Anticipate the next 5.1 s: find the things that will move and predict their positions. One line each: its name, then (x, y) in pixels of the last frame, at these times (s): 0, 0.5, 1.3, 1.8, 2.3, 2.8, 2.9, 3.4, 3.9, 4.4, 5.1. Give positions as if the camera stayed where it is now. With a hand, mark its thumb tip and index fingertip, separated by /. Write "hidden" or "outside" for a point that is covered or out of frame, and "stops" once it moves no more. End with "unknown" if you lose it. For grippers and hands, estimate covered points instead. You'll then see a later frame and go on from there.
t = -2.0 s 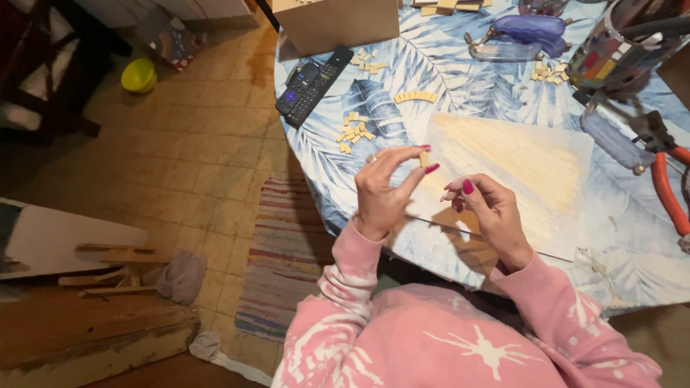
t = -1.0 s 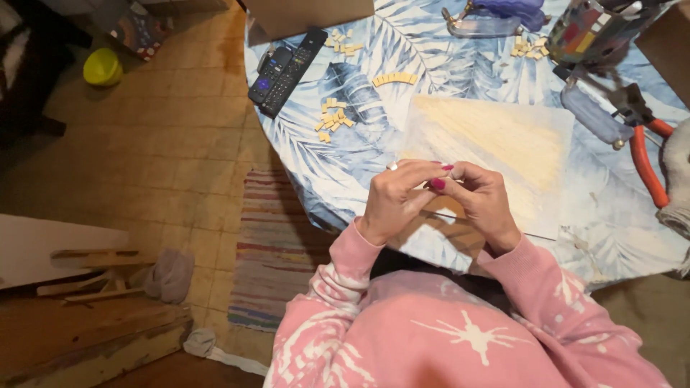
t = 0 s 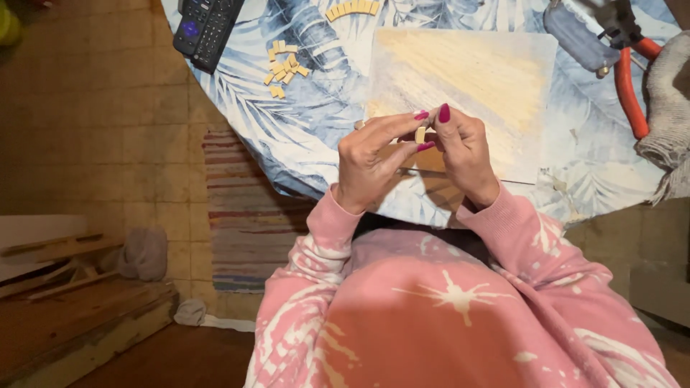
small rectangular wooden piece: (420, 135) (427, 147) (429, 158) (432, 158) (435, 157) (438, 157) (438, 159) (447, 156) hidden hidden hidden
left hand: (418, 144)/(419, 117) (424, 154)/(423, 136) (428, 167)/(425, 144) (441, 215)/(435, 163) (433, 175)/(417, 138) (433, 171)/(431, 149) (433, 172)/(431, 152) (438, 178)/(434, 154) (452, 221)/(440, 159) (453, 228)/(439, 159) (452, 230)/(437, 161)
right hand: (444, 115)/(417, 125) (434, 149)/(428, 146) (437, 157)/(434, 164) (454, 144)/(456, 141) (447, 151)/(448, 160) (443, 161)/(442, 162) (444, 162)/(442, 162) (455, 161)/(457, 159) (440, 130)/(442, 129) (475, 152)/(477, 152) (433, 129)/(435, 129)

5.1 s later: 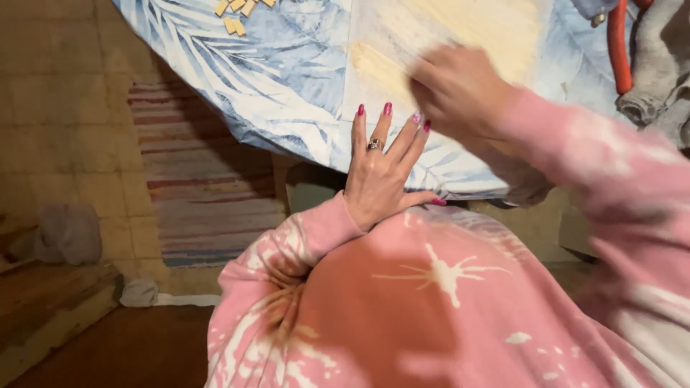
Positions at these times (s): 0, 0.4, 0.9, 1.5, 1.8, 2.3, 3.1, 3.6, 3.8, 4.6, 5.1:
left hand: (436, 202)/(426, 126) (431, 203)/(424, 127) (431, 202)/(426, 127) (441, 157)/(459, 112) (450, 152)/(449, 123) (433, 154)/(435, 130) (437, 167)/(428, 121) (448, 193)/(429, 122) (450, 196)/(429, 123) (447, 200)/(430, 125) (446, 204)/(429, 126)
right hand: (421, 88)/(423, 87) (472, 122)/(478, 123) (464, 117)/(472, 115) (463, 132)/(464, 140) (460, 130)/(452, 135) (467, 128)/(452, 142) (464, 129)/(463, 135) (452, 90)/(454, 90) (409, 50)/(418, 53) (414, 64)/(426, 66) (410, 58)/(420, 58)

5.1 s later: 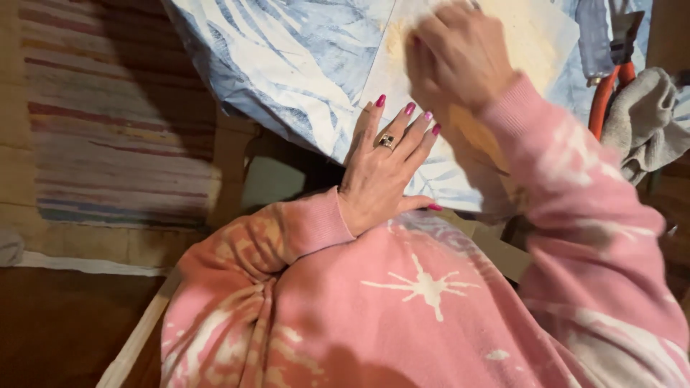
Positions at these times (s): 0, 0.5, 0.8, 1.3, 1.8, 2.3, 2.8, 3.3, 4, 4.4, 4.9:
small rectangular wooden piece: hidden hidden (493, 153) hidden hidden hidden hidden (475, 148) (467, 153) (467, 152) hidden
left hand: (430, 210)/(432, 129) (431, 202)/(433, 122) (435, 204)/(437, 125) (432, 205)/(436, 125) (428, 209)/(433, 124) (426, 209)/(431, 124) (444, 199)/(443, 125) (465, 172)/(486, 136) (463, 170)/(481, 134) (455, 173)/(476, 135) (441, 201)/(444, 132)
right hand: (426, 52)/(436, 55) (503, 149)/(503, 150) (502, 151)/(498, 166) (492, 146)/(493, 144) (445, 74)/(456, 75) (413, 35)/(427, 43) (490, 161)/(490, 162) (485, 148)/(473, 156) (476, 157)/(457, 155) (470, 159)/(462, 158) (484, 134)/(494, 138)

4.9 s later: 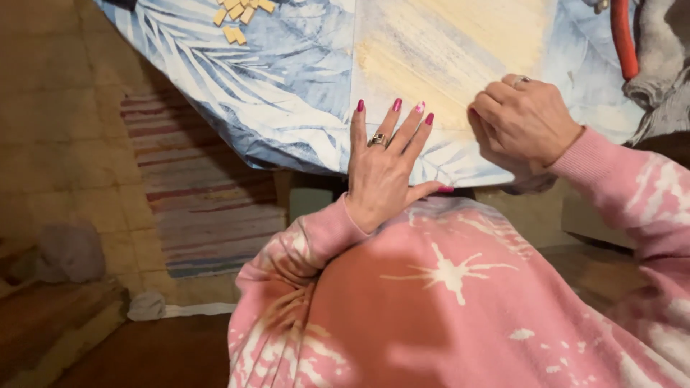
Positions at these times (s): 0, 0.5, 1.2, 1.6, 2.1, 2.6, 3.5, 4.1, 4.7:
small rectangular wooden piece: hidden hidden (444, 141) (444, 145) hidden hidden hidden hidden (459, 141)
left hand: (443, 187)/(425, 122) (443, 194)/(431, 124) (440, 152)/(439, 129) (430, 152)/(437, 132) (426, 172)/(417, 133) (431, 195)/(412, 136) (428, 201)/(408, 132) stops
right hand: (470, 112)/(482, 113) (465, 102)/(477, 102) (452, 140)/(446, 148) (455, 141)/(455, 151) (449, 127)/(453, 128) (394, 76)/(393, 72) (448, 123)/(439, 117) (457, 135)/(458, 133) (464, 134)/(487, 136)

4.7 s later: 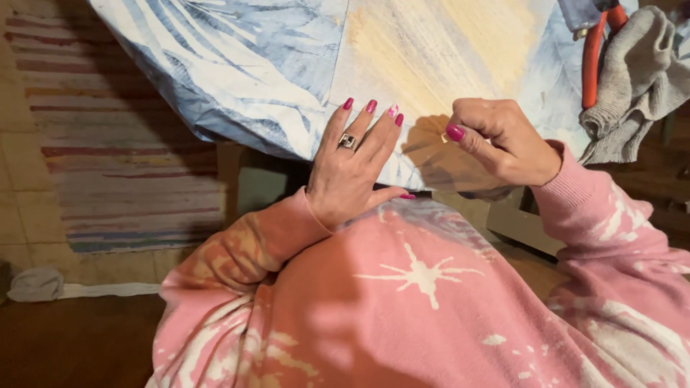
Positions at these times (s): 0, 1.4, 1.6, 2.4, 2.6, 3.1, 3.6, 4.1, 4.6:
small rectangular wooden piece: (444, 137) hidden hidden (436, 143) (429, 139) hidden hidden hidden (418, 153)
left hand: (399, 193)/(394, 120) (390, 201)/(385, 127) (403, 197)/(395, 124) (417, 159)/(438, 126) (416, 157)/(432, 124) (397, 178)/(389, 121) (400, 189)/(395, 125) (398, 194)/(394, 129) (403, 169)/(417, 131)
right hand: (450, 131)/(472, 136) (413, 117)/(415, 117) (437, 142)/(441, 142) (451, 147)/(433, 144) (433, 147)/(426, 144) (380, 70)/(384, 60) (445, 121)/(434, 122) (416, 112)/(416, 109) (428, 148)/(433, 158)

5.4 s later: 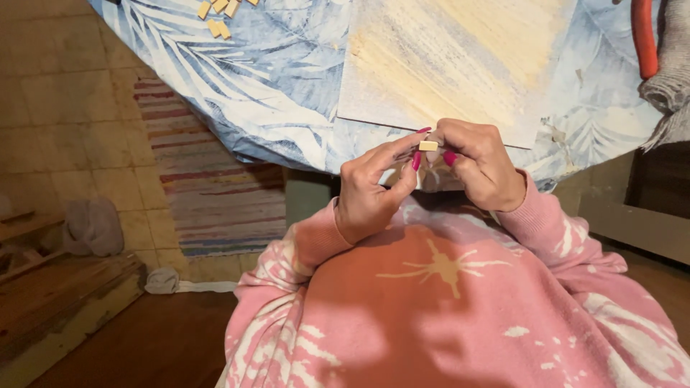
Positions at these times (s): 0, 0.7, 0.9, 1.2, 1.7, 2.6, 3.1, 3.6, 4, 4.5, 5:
small rectangular wooden piece: (428, 145) (427, 144) (420, 154) (421, 160) (425, 156) (420, 153) (418, 154) (421, 153) (419, 158) hidden hidden
left hand: (410, 165)/(420, 131) (411, 168)/(412, 125) (407, 170)/(418, 135) (409, 174)/(414, 145) (407, 167)/(407, 145) (396, 172)/(407, 125) (408, 167)/(407, 146) (407, 166)/(406, 147) (403, 167)/(404, 149) (424, 188)/(406, 131) (425, 187)/(408, 131)
right hand: (456, 163)/(437, 150) (436, 145)/(438, 144) (429, 160)/(432, 157) (436, 155)/(440, 155) (442, 150)/(433, 159) (427, 156)/(423, 163) (428, 153)/(426, 163) (428, 156)/(426, 163) (430, 157)/(429, 165) (412, 105)/(420, 99) (411, 100)/(413, 93)

